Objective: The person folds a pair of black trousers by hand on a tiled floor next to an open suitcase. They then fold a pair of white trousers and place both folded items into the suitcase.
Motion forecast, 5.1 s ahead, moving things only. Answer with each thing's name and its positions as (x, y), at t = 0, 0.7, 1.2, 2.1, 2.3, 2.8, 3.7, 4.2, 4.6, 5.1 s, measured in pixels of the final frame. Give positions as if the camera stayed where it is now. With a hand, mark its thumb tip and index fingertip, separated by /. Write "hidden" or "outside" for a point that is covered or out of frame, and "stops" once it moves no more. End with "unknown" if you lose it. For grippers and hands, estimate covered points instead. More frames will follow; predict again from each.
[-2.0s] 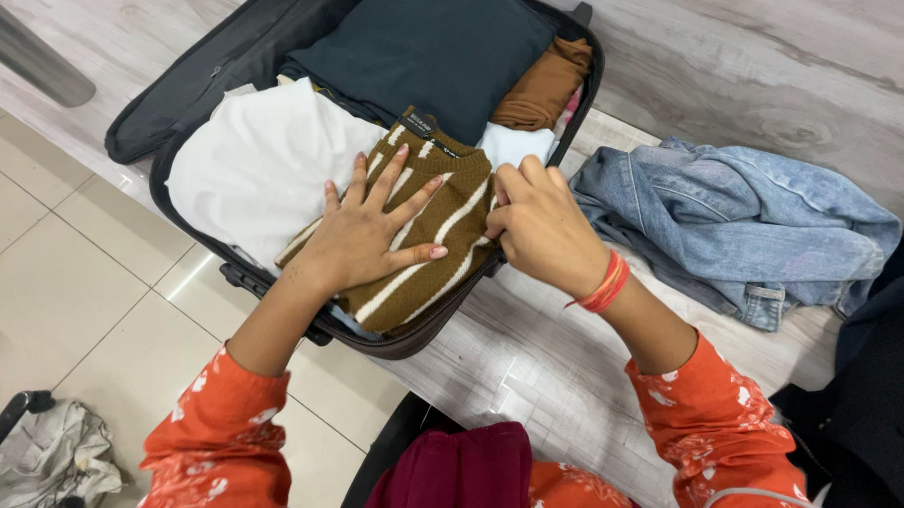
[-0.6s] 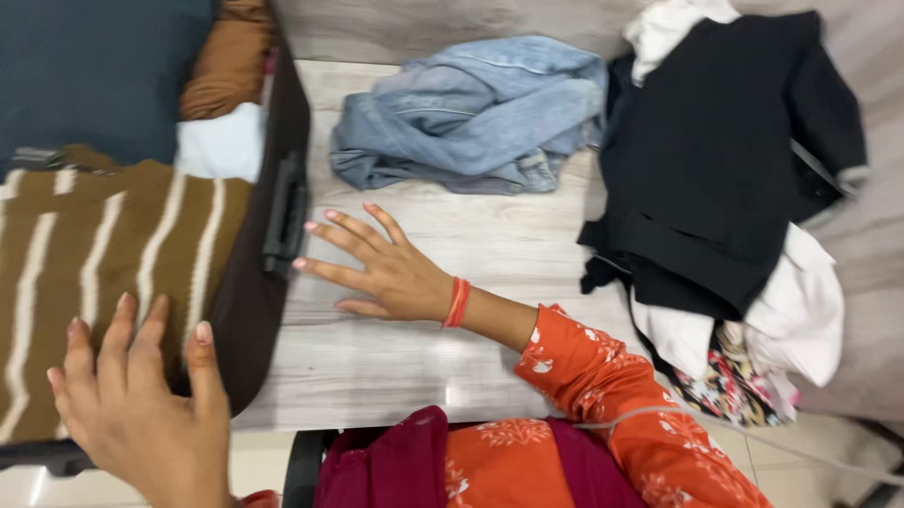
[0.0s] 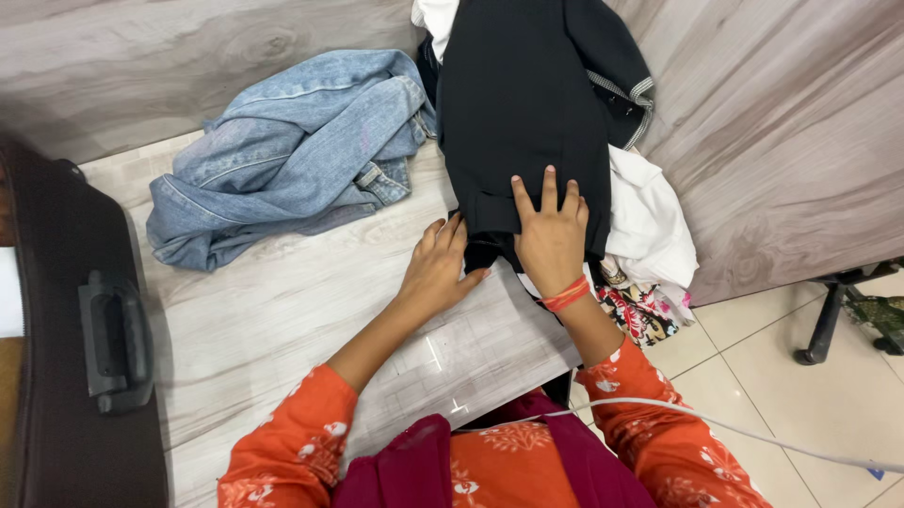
black trousers: (525, 120) (412, 96) (452, 93) (352, 216) (357, 218) (368, 216) (367, 222) (381, 222) stops
left hand: (488, 273)/(465, 220) (281, 164)/(330, 165) (382, 222)/(378, 223) (331, 326)/(322, 332) (359, 326)/(355, 307) (329, 307)/(330, 307) (330, 306)/(321, 312) (341, 301)/(330, 318) (340, 299)/(334, 315) (332, 310)/(331, 324)
right hand: (519, 231)/(518, 177) (401, 145)/(382, 90) (485, 116)/(497, 60) (357, 294)/(335, 266) (353, 296)/(336, 272) (339, 279)/(338, 276) (334, 300)/(329, 290) (334, 297)/(329, 293) (332, 295)/(327, 293) (346, 303)/(345, 292)

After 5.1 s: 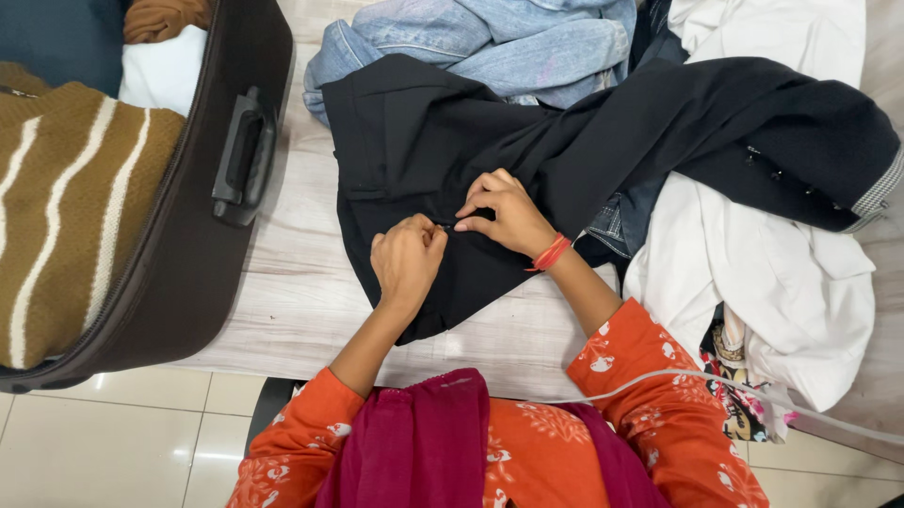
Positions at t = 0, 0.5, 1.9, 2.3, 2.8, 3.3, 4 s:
black trousers: (551, 162) (540, 165) (518, 174) stops
left hand: (441, 228)/(434, 240) (397, 249)/(391, 266) (387, 265)/(364, 276) (374, 243)/(373, 246) (376, 242)/(375, 231) (386, 247)/(387, 239) (381, 243)/(381, 238)
right hand: (458, 228)/(462, 217) (458, 221)/(467, 217) (392, 234)/(391, 226) (408, 243)/(390, 230) (388, 260)/(385, 220) (383, 244)/(399, 237) (397, 234)/(398, 234)

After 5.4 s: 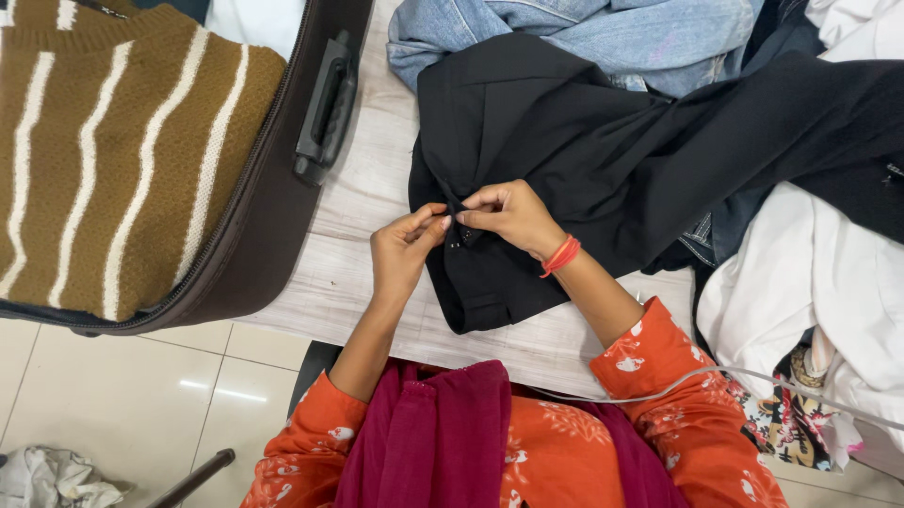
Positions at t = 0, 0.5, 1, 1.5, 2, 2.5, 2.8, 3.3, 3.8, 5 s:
left hand: (446, 219)/(444, 204) (450, 219)/(441, 208) (455, 219)/(442, 208) (450, 214)/(448, 197) (459, 255)/(446, 231) (446, 237)/(428, 206) (444, 243)/(415, 187) (445, 248)/(420, 187) (460, 258)/(426, 186) (448, 244)/(406, 184)
right hand: (463, 218)/(460, 211) (458, 221)/(460, 213) (459, 213)/(458, 216) (464, 206)/(456, 209) (467, 229)/(461, 219) (459, 234)/(452, 227) (456, 238)/(450, 229) (456, 240)/(452, 229) (457, 211)/(464, 208) (455, 232)/(457, 231)

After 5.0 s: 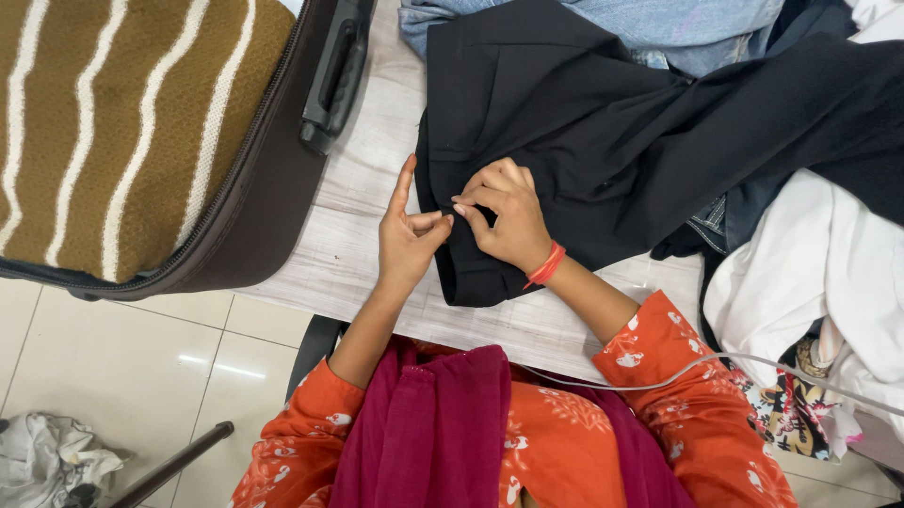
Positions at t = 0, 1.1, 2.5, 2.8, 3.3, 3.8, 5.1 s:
black trousers: (607, 141) (619, 150) (605, 211) (611, 210) (638, 217) (632, 202) (612, 191)
left hand: (449, 220)/(405, 157) (420, 195)/(419, 139) (412, 366)/(453, 278) (386, 337)/(416, 302) (392, 357)/(419, 287) (270, 58)/(247, 6) (493, 230)/(499, 114)
right hand: (456, 207)/(458, 206) (440, 298)/(446, 277) (844, 213)/outside outside outside outside (570, 99)/(578, 98)

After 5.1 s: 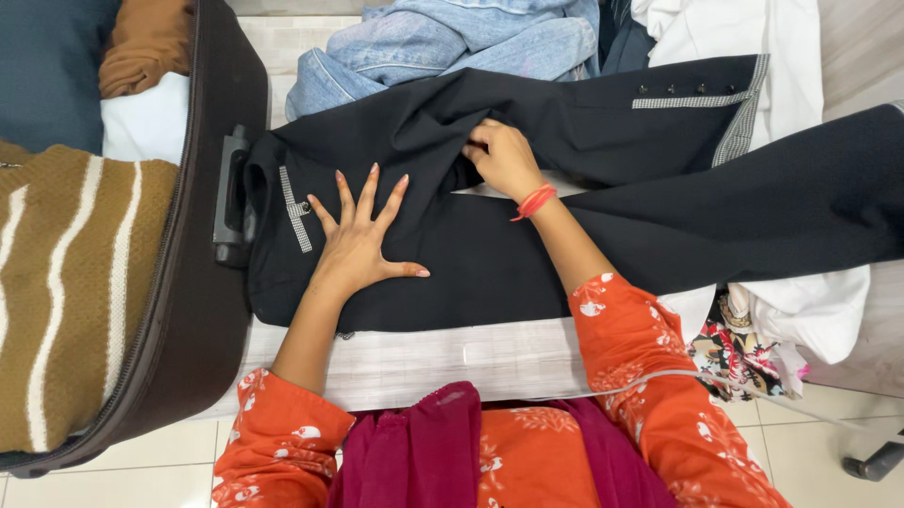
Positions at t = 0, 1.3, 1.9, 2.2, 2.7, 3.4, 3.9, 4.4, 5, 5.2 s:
black trousers: (523, 219) (512, 213) (529, 228) (526, 225) (516, 232) (529, 240) (526, 229) (536, 225) (550, 242) (551, 246)
left hand: (428, 281)/(404, 180) (380, 231)/(370, 236) (441, 245)/(445, 226) (411, 269)/(419, 267) (423, 245)/(408, 227) (395, 249)/(397, 253) (383, 241)/(397, 224) (386, 231)/(403, 213) (445, 312)/(438, 267) (429, 288)/(426, 269)
right hand: (464, 151)/(471, 148) (476, 188)/(486, 190) (538, 296)/(540, 257) (649, 251)/(660, 233) (747, 220)/(758, 219) (659, 202)/(683, 199) (864, 80)/(846, 105) (790, 123)/(833, 48) (817, 268)/(809, 220) (806, 294)/(801, 224)

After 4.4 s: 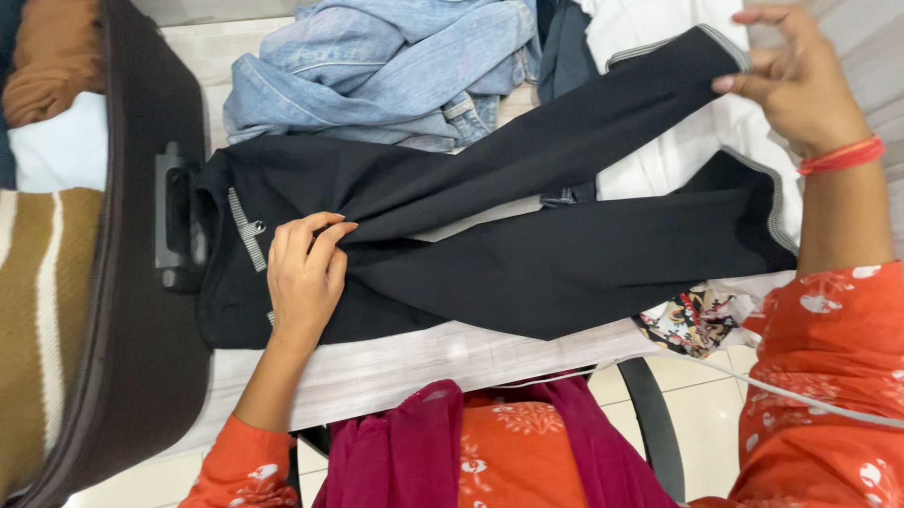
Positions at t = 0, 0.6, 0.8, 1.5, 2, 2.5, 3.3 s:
black trousers: (487, 219) (504, 234) (506, 237) (505, 221) (533, 236) (481, 218) (495, 176)
left hand: (334, 245)/(349, 224) (407, 319)/(395, 274) (389, 297)/(383, 278) (278, 205)/(288, 209) (259, 197)/(196, 156) (366, 315)/(337, 229) (152, 183)/(174, 148)
right hand: (722, 87)/(753, 8) (762, 227)/(750, 181) (756, 253)/(743, 185) (785, 185)/(793, 172) (834, 37)/(845, 45) (722, 191)/(814, 169) (827, 106)/(822, 107)

